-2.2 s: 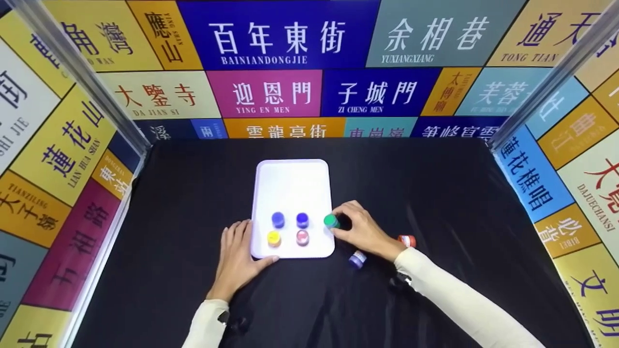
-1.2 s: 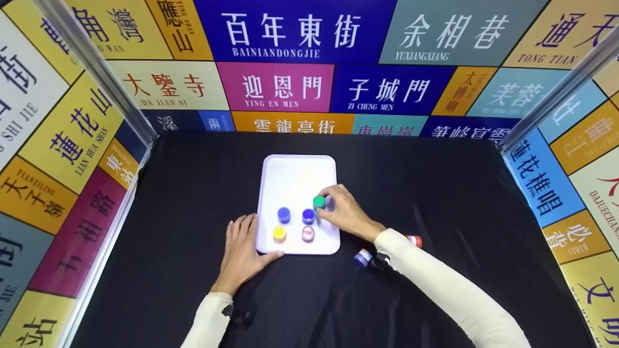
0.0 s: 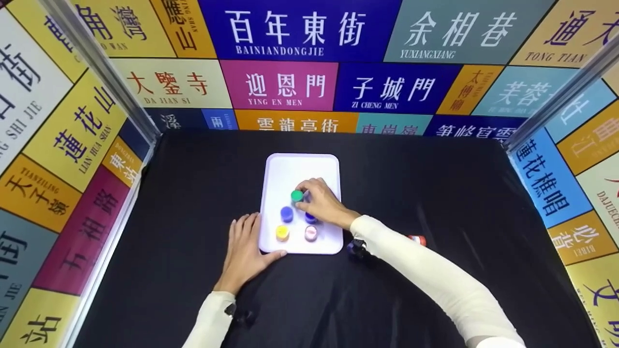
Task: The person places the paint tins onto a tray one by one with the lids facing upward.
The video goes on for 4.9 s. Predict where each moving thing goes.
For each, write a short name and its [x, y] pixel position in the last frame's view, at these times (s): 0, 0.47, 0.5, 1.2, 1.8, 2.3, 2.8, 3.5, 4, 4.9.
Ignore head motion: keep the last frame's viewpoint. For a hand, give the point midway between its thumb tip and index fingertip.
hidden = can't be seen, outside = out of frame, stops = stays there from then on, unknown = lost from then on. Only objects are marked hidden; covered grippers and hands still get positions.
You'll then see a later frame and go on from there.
purple paint tin: [368, 259] [368, 259] [368, 259] [368, 259] [368, 259] [368, 259] [369, 259] [367, 261] [373, 260] [371, 243]
right hand: [302, 195] [300, 197] [299, 196] [320, 198] [342, 212] [352, 233] [360, 253] [366, 257] [372, 255] [370, 239]

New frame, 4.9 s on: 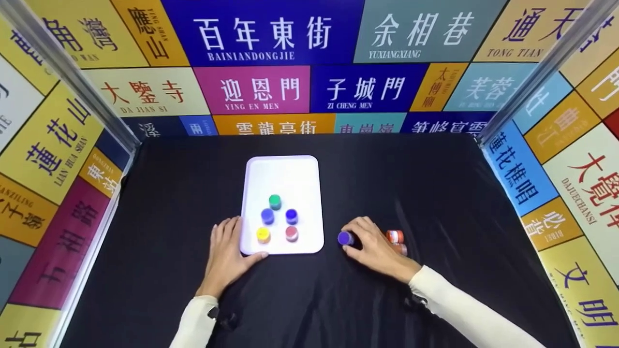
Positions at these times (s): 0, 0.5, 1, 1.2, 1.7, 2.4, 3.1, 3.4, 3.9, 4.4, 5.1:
purple paint tin: [345, 239] [338, 229] [334, 208] [326, 201] [310, 201] [297, 201] [293, 198] stops
right hand: [349, 236] [342, 227] [337, 206] [330, 200] [314, 198] [301, 197] [298, 194] [309, 191] [330, 196] [347, 214] [375, 224]

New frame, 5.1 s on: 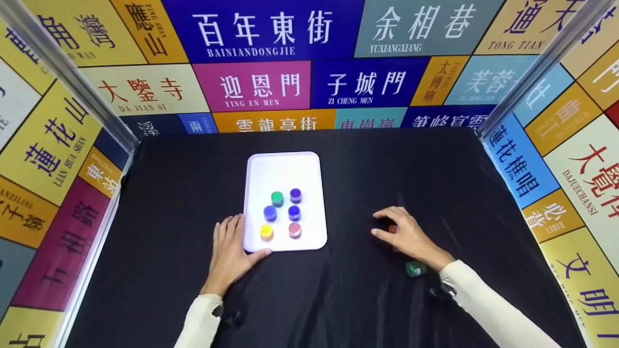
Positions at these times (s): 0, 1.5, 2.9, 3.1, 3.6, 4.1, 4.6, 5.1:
orange-red paint tin: hidden [397, 229] [370, 210] [364, 207] [344, 202] [331, 200] [324, 197] [318, 190]
right hand: [378, 219] [405, 224] [377, 206] [370, 203] [349, 198] [336, 196] [328, 193] [321, 186]

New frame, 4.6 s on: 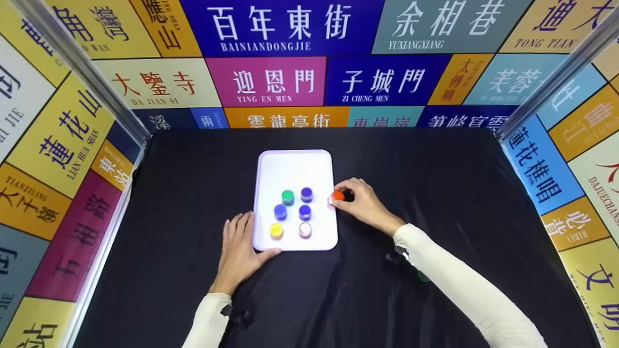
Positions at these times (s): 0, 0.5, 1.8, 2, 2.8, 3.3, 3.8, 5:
orange-red paint tin: [336, 197] [330, 190] [297, 179] [293, 180] stops
right hand: [340, 193] [333, 186] [299, 174] [296, 177] [307, 175] [327, 177] [351, 183] [394, 216]

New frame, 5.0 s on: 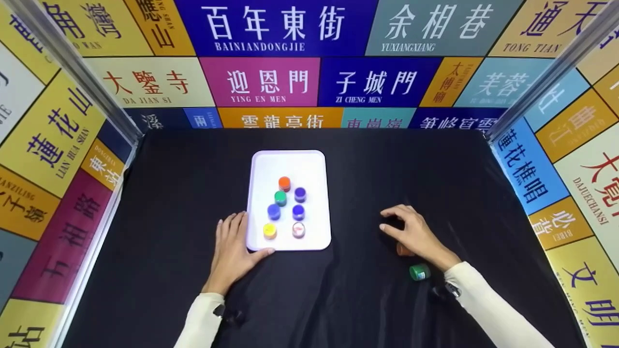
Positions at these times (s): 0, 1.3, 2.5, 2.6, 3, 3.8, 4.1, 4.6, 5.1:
brown paint tin: [404, 249] [404, 249] [406, 249] [406, 249] [404, 240] [381, 225] [378, 223] [360, 216] [343, 207]
right hand: [387, 216] [399, 235] [408, 245] [408, 245] [405, 236] [387, 222] [382, 219] [365, 212] [348, 203]

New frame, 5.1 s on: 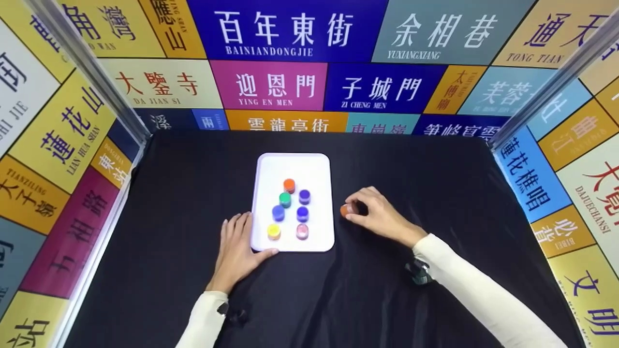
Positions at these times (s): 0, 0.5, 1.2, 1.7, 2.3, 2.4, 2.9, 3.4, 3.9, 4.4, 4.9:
brown paint tin: [347, 210] [335, 203] [320, 193] [315, 183] [304, 179] stops
right hand: [352, 206] [340, 199] [325, 189] [318, 180] [307, 174] [306, 174] [316, 179] [341, 184] [364, 199] [383, 217] [395, 234]

